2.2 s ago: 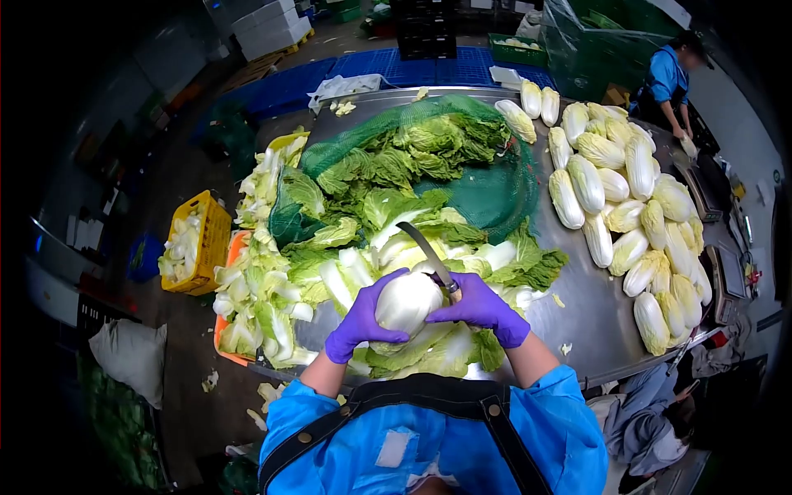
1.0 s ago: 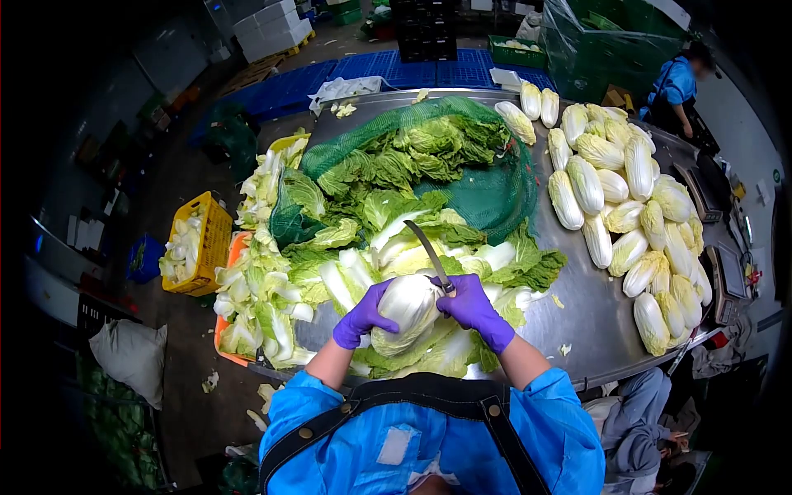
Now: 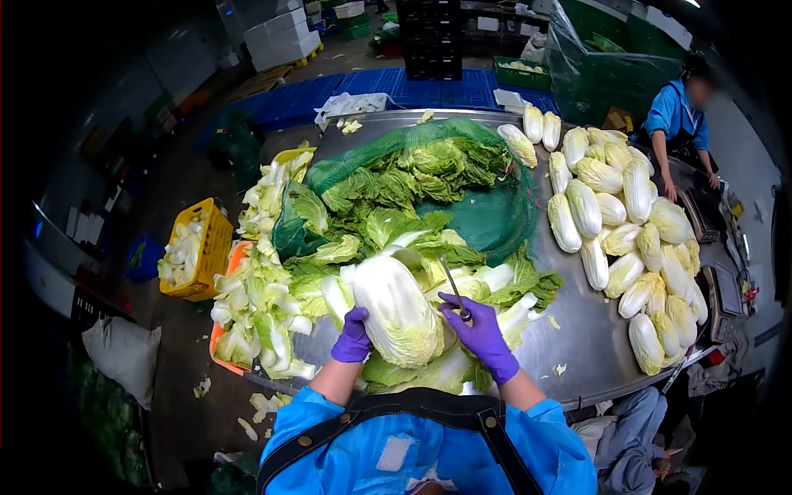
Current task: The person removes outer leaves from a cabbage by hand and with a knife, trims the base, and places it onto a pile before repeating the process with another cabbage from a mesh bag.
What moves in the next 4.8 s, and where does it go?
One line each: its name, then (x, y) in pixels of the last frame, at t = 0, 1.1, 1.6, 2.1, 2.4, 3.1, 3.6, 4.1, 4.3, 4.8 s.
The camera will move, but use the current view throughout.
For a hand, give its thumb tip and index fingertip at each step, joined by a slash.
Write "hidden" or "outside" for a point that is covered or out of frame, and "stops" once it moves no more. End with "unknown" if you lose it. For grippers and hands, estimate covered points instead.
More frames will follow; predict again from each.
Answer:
pale napa cabbage: (396, 309) (404, 316) (413, 306) (403, 344) (396, 342) (403, 355) (395, 347) (406, 340) stops
curved knife: (454, 288) (442, 290) (479, 302) (474, 287) (460, 322) (427, 338) (463, 310) (432, 331) stops
left hand: (356, 309)/(379, 282) (373, 321)/(392, 289) (381, 287)/(409, 283) (383, 310)/(435, 323) (381, 329)/(398, 309) (397, 366)/(406, 324) (388, 371)/(392, 319) (399, 369)/(401, 315) (399, 365)/(401, 313) (404, 362)/(405, 311)
right hand: (443, 321)/(445, 295) (440, 345)/(441, 314) (457, 331)/(461, 311) (479, 287)/(485, 276) (461, 330)/(456, 319) (449, 349)/(449, 339) (456, 337)/(456, 330) (433, 362)/(426, 317) (434, 354)/(426, 311) (427, 360)/(445, 339)

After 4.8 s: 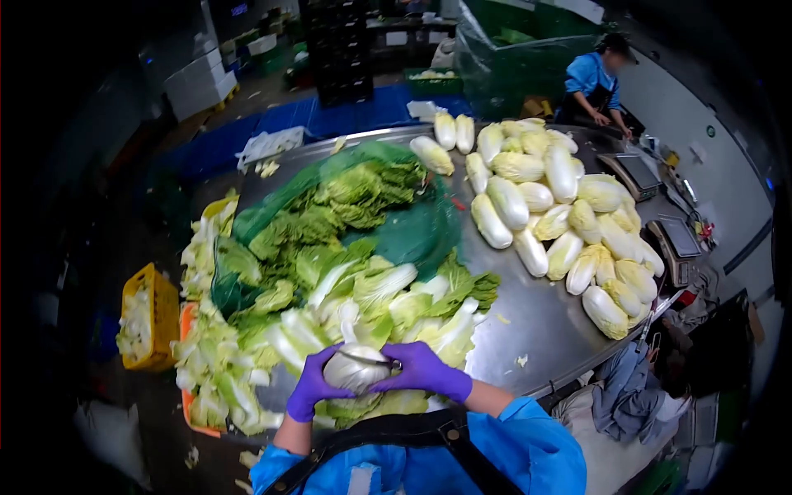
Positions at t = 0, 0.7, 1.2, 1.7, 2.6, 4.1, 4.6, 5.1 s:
pale napa cabbage: (355, 369) (304, 352) (339, 354) (328, 352) (349, 361) (352, 367) (357, 374) (319, 346)
curved knife: (371, 360) (435, 315) (402, 351) (378, 346) (367, 338) (378, 314) (375, 327) (465, 311)
left hand: (357, 394)/(346, 346) (274, 342)/(301, 310) (313, 353)/(325, 339) (279, 367)/(323, 308) (360, 390)/(339, 333) (340, 372)/(345, 331) (341, 382)/(355, 339) (285, 343)/(308, 326)
right hand: (376, 389)/(389, 364) (415, 352)/(416, 322) (398, 360)/(402, 350) (376, 388)/(370, 355) (367, 382)/(363, 329) (369, 351)/(370, 318) (381, 351)/(369, 326) (457, 320)/(454, 294)

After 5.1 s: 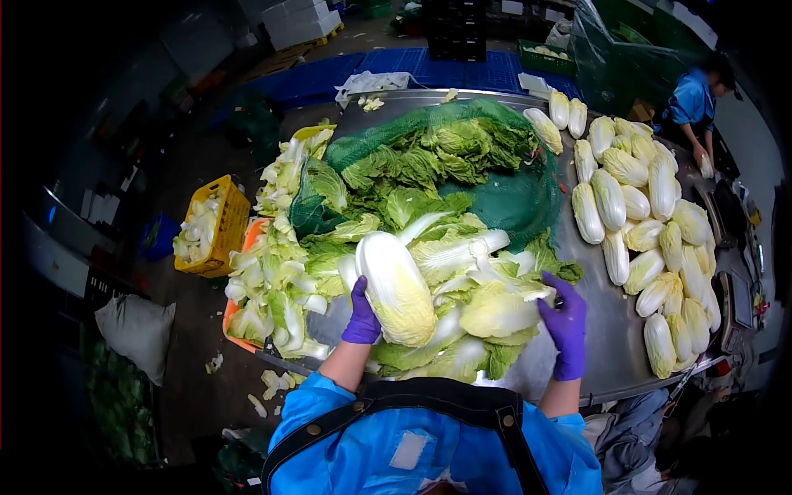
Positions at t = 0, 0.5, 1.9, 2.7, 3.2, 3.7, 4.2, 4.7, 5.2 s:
pale napa cabbage: (395, 288) (435, 302) (408, 282) (482, 260) (593, 245) (664, 197) (663, 189) stops
curved knife: (553, 295) (477, 274) (597, 319) (534, 308) (623, 310) (680, 251) (658, 230) (604, 306) (580, 288)
left hand: (361, 277)/(388, 266) (443, 334)/(435, 273) (380, 267)/(399, 258) (449, 249)/(469, 236) (490, 275)/(496, 266) (498, 269)/(500, 264) (484, 272)/(494, 267) (483, 331)/(490, 314) (401, 338)/(398, 343)
right hand: (542, 300)/(548, 274) (459, 315)/(466, 276) (548, 321)/(549, 306) (508, 314)/(528, 276) (611, 297)/(596, 298) (679, 231)/(671, 226) (648, 226)/(645, 218) (590, 313)/(582, 303) (561, 297)/(553, 286)

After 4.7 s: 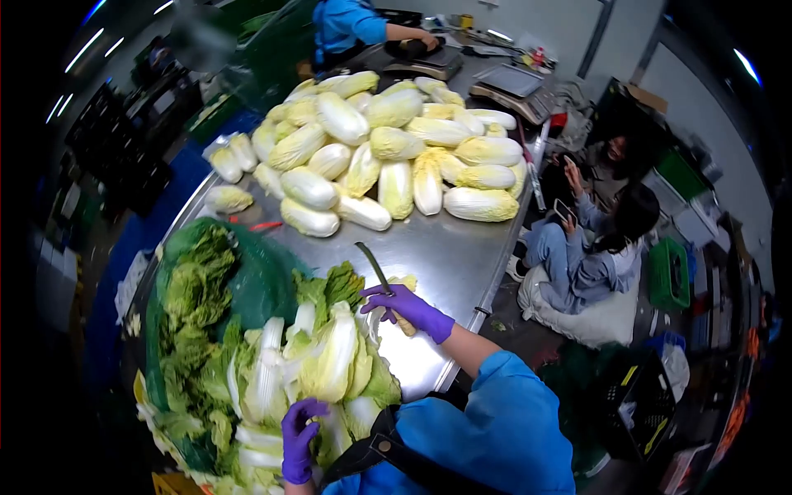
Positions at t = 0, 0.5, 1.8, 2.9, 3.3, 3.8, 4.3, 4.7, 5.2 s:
curved knife: (380, 276) (341, 301) (362, 311) (349, 288) (386, 274) (367, 370) (392, 352) (371, 365) (348, 350)
heap of loose cabbage leaves: (316, 365) (316, 365) (316, 365) (316, 365) (312, 360) (303, 399) (282, 436) (274, 461) (261, 429)
left hand: (319, 424)/(313, 404) (324, 456)/(328, 458) (319, 439)/(323, 438) (259, 428)/(253, 409) (357, 338)/(328, 297) (362, 430)/(357, 390) (400, 421)/(380, 391) (339, 455)/(324, 436) outside/(241, 493)
right hand: (374, 300)/(364, 296) (336, 328)/(325, 325) (355, 333)/(347, 331) (337, 312)/(331, 306) (381, 298)/(392, 271) (367, 387)/(367, 374) (387, 370)/(380, 372) (369, 382)/(367, 383) (352, 369)/(351, 371)

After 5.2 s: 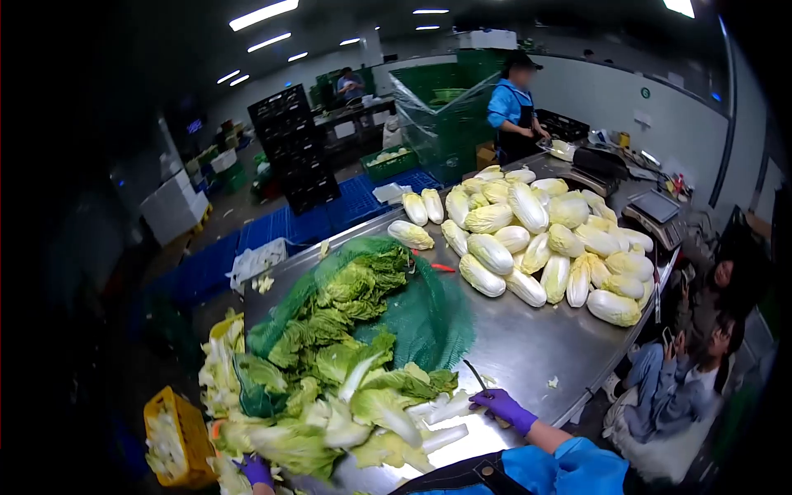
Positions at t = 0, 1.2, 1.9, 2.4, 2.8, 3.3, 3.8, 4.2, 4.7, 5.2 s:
curved knife: (480, 382) (451, 386) (560, 380) (446, 349) (405, 315) (444, 432) (498, 391) (502, 391) stops
green mesh bag of cabbages: (356, 309) (367, 332) (396, 367) (381, 358) stops
large light green napa cabbage: (346, 285) (363, 292) (392, 327) (385, 332) (381, 333) (412, 437) (473, 423) (441, 427) stops
heap of loose cabbage leaves: (346, 418) (369, 437) stops
left hand: (268, 463)/(264, 456) (332, 372)/(314, 346) (381, 363)/(366, 336) (406, 310)/(361, 305) (389, 333)/(351, 322) (416, 468)/(388, 433) (485, 454)/(485, 426) (419, 456)/(412, 439) (424, 463)/(412, 445) (415, 464)/(407, 441)
right hand: (475, 398)/(471, 402) (447, 406)/(453, 408) (547, 386)/(540, 386) (437, 345)/(430, 335) (397, 322)/(392, 322) (444, 450)/(430, 426) (490, 399)/(493, 386) (494, 396)/(502, 388) stops

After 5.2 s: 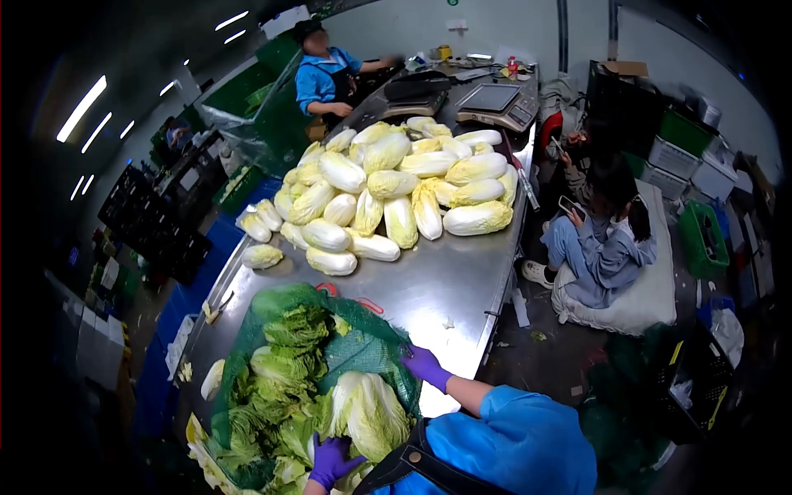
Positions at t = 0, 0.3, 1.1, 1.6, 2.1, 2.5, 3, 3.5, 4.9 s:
curved knife: (406, 350) (404, 344) (345, 364) (367, 364) (362, 366) (363, 372) (360, 380) (342, 403) (358, 425)
large light green napa cabbage: (370, 413) (370, 413) (370, 413) (370, 413) (370, 413) (370, 413) (352, 433) (360, 455) (359, 455)
leafy green and white napa cabbage: hidden hidden (291, 412) (305, 459) (281, 431) (258, 357) stops
left hand: (366, 460)/(350, 443) (343, 463)/(332, 451) (316, 423)/(294, 413) (296, 476)/(285, 467) (279, 447)/(254, 439) (298, 395)/(263, 391) (336, 458)/(305, 435) (367, 476)/(318, 464) (360, 478)/(325, 472)
right hand: (401, 359)/(404, 346) (402, 359)/(402, 349) (342, 379)/(347, 363) (364, 381)/(365, 375) (359, 379)/(365, 380) (359, 383)/(364, 384) (352, 397)/(355, 389) (338, 416)/(343, 405) (361, 430)/(366, 424)

